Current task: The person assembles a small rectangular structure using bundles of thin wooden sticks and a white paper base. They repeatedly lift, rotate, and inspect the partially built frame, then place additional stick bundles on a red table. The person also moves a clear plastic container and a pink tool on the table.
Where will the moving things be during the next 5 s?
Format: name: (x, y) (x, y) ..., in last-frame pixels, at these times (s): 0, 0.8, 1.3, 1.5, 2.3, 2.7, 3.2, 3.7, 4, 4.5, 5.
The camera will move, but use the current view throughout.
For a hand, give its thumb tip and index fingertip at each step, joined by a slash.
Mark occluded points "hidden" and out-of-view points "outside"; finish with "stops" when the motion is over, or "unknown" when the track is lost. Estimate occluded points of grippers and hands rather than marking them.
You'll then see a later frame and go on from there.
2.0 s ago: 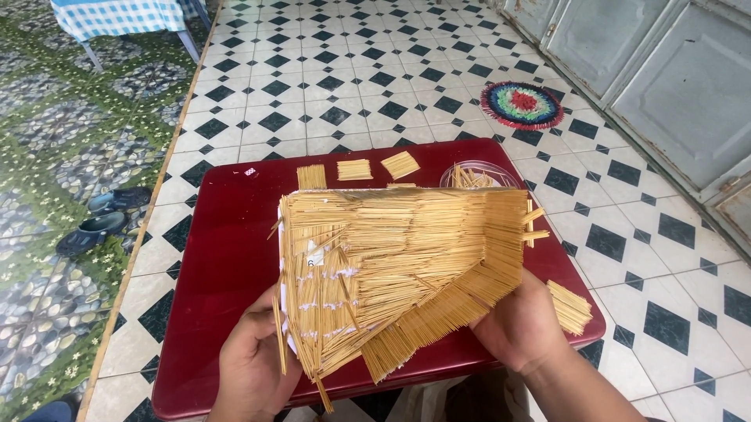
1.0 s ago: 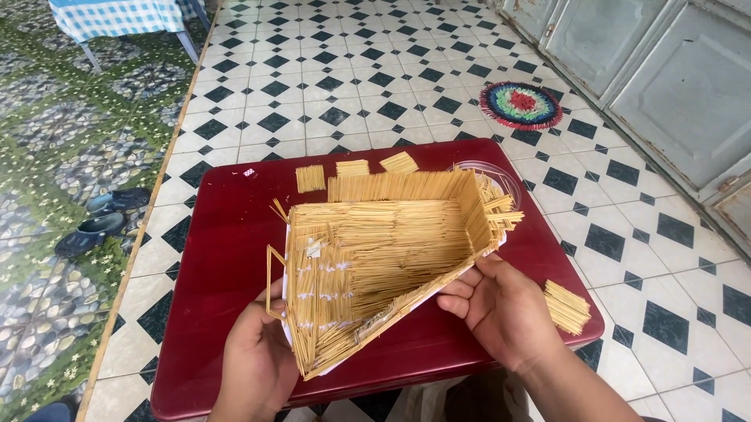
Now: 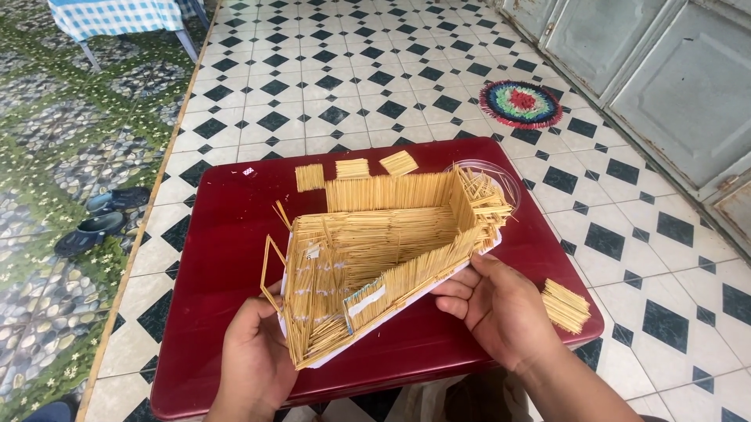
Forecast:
left hand: (279, 305)/(298, 283) (282, 302)/(304, 273) (286, 305)/(313, 274) (287, 306)/(315, 270) (289, 306)/(314, 270) (289, 308)/(314, 279) (288, 306)/(312, 277) (287, 307)/(314, 277) (283, 306)/(309, 263) (284, 310)/(309, 265) (299, 309)/(329, 280)
right hand: (474, 253)/(446, 253) (477, 257)/(454, 256) (478, 261)/(478, 270) (481, 260)/(452, 251) (485, 259)/(456, 250) (480, 256)/(458, 255) (481, 258)/(457, 254) (484, 260)/(458, 248) (482, 262)/(454, 246) (479, 259)/(447, 247) (485, 253)/(455, 250)

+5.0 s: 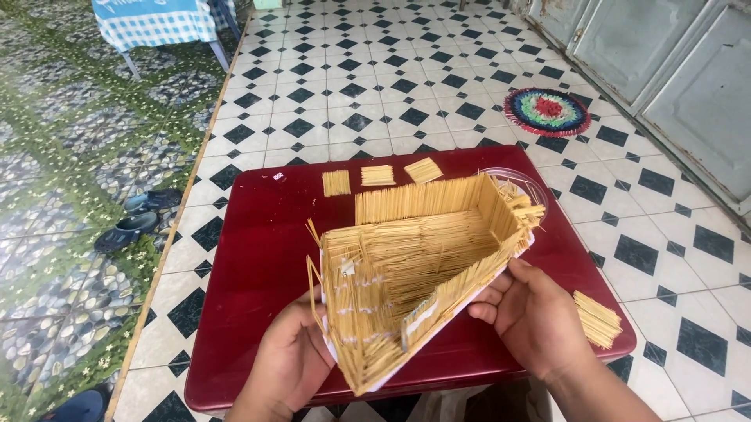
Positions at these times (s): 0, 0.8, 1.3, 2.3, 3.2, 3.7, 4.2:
wooden stick model on white paper base: (417, 270) (232, 214) (273, 222) (273, 217) (278, 222) stops
left hand: (327, 309)/(356, 282) (238, 278)/(229, 252) (281, 278)/(273, 256) (290, 268)/(273, 248) (355, 337)/(294, 295) (426, 283)/(389, 236) (467, 373)/(446, 304)
right hand: (511, 261)/(481, 257) (514, 269)/(477, 250) (511, 269)/(476, 251) (505, 270)/(474, 253) (522, 263)/(488, 244) (526, 259)/(493, 243) (535, 256)/(500, 242)

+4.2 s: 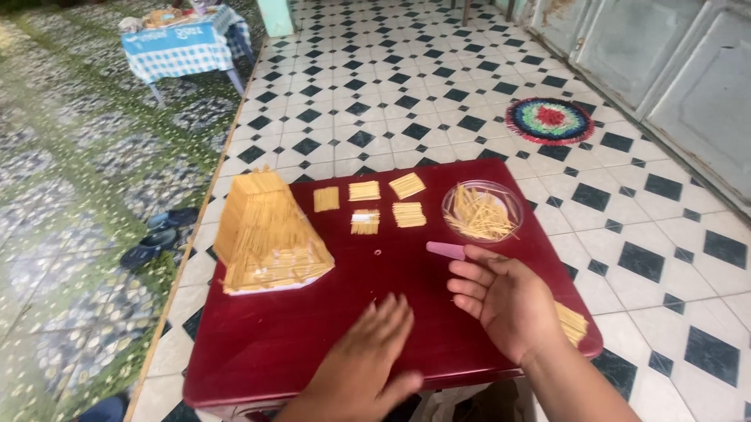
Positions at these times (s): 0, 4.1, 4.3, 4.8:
flat bundle of wooden sticks: (570, 324) (570, 324) (570, 324) (558, 314)
left hand: (427, 372)/(414, 309) (314, 290)/(323, 280) (310, 291)/(321, 281) (315, 298)/(329, 287)

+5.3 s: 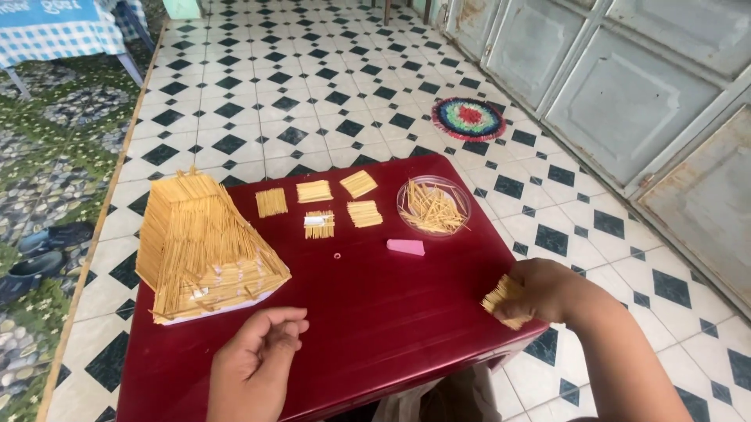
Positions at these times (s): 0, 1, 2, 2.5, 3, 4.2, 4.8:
flat bundle of wooden sticks: (508, 301) (344, 337) (344, 325) (330, 312) (353, 316) (280, 223) (279, 226)
left hand: (295, 332)/(309, 314) (322, 335)/(320, 334) (336, 339)/(333, 331) (338, 331)/(335, 321) (339, 332)/(345, 325) (354, 363)/(356, 364) (334, 347)/(332, 326)
right hand: (500, 316)/(505, 294) (358, 343)/(355, 321) (365, 331)/(368, 289) (347, 353)/(362, 285) (355, 348)/(362, 287) (287, 241)/(280, 208) (386, 300)/(379, 267)

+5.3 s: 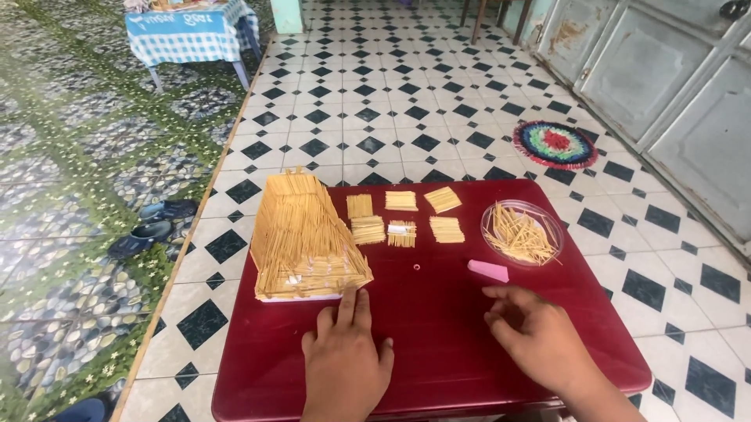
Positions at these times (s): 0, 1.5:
left hand: (389, 340)/(360, 294) (406, 352)/(400, 338)
right hand: (496, 321)/(484, 294) (557, 268)/(560, 264)

